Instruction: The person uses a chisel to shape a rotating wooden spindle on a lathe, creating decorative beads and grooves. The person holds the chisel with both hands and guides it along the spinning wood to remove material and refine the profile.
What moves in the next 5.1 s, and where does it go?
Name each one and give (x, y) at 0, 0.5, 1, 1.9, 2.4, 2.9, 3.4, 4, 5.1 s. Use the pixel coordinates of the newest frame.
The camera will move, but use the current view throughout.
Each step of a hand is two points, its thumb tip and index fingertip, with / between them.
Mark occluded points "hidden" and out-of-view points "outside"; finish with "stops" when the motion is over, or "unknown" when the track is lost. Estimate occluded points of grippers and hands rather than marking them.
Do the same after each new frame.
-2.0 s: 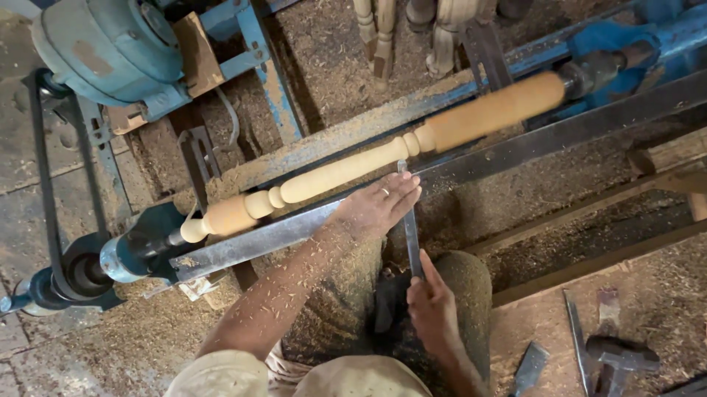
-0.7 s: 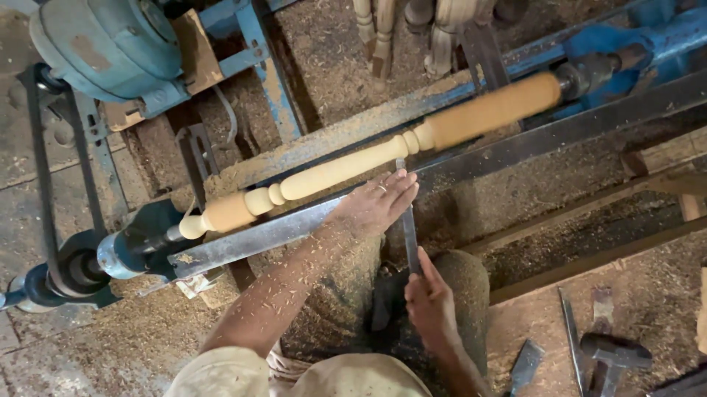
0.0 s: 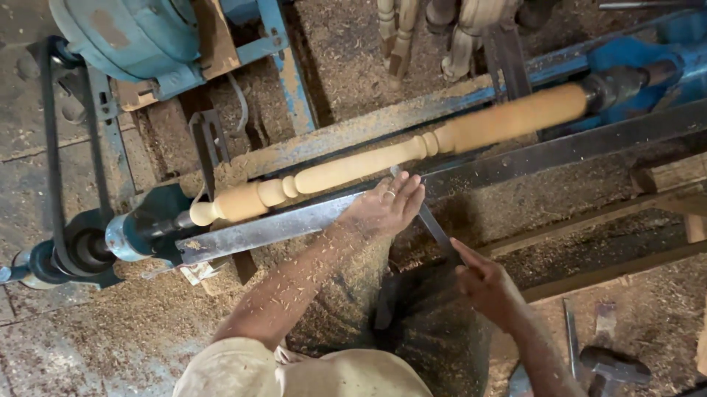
long flat steel chisel: (434, 226) (428, 229) (417, 229) (426, 228) (411, 231) (416, 231) (411, 232) (415, 230) (401, 236)
left hand: (405, 205)/(417, 186) (403, 207)/(422, 185) (405, 207)/(424, 184) (398, 204)/(410, 186) (389, 217)/(413, 187) (386, 209)/(402, 188) (384, 209)/(400, 190) (392, 209)/(421, 182) (370, 215)/(386, 195)
right hand: (459, 270)/(455, 238) (442, 273)/(445, 244) (414, 275)/(424, 249) (452, 269)/(447, 237) (414, 277)/(419, 251) (433, 271)/(431, 243) (426, 276)/(426, 249) (415, 275)/(422, 248) (417, 278)/(416, 252)

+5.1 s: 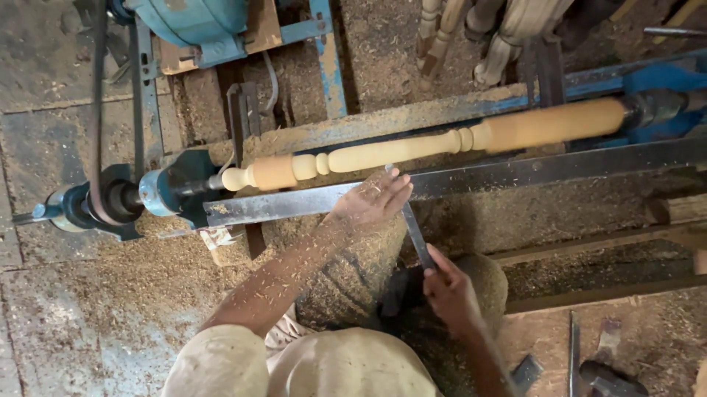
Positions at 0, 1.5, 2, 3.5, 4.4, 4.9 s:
left hand: (386, 207)/(406, 188) (378, 206)/(383, 187) (390, 204)/(407, 183) (397, 199)/(423, 178) (404, 198)/(425, 178) (405, 200)/(416, 180)
right hand: (426, 273)/(427, 248) (429, 267)/(423, 237) (420, 271)/(421, 248) (408, 270)/(415, 246) (420, 269)/(425, 245) (435, 269)/(436, 243)

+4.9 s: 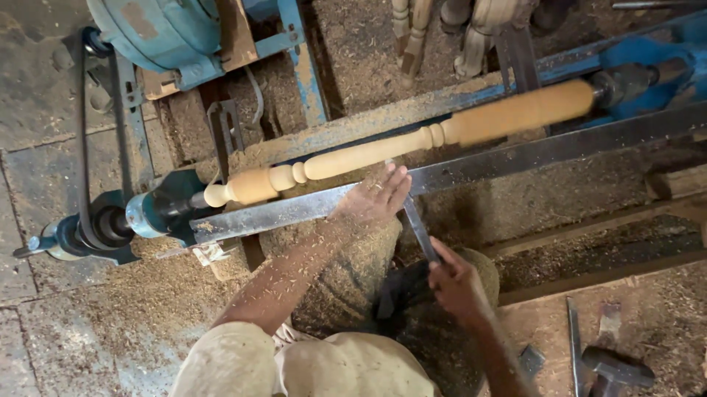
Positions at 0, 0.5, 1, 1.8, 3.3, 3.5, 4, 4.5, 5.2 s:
left hand: (395, 201)/(404, 180) (394, 198)/(413, 176) (397, 195)/(412, 174) (404, 198)/(416, 174) (408, 195)/(429, 168) (410, 194)/(430, 167) (411, 194)/(428, 168) (406, 191)/(426, 167) (415, 195)/(426, 167)
right hand: (432, 268)/(432, 241) (430, 267)/(432, 243) (420, 268)/(423, 243) (433, 266)/(434, 241) (427, 261)/(432, 238) (419, 262)/(426, 238) (428, 262)/(434, 237) (418, 260)/(425, 237) (438, 259)/(440, 234)

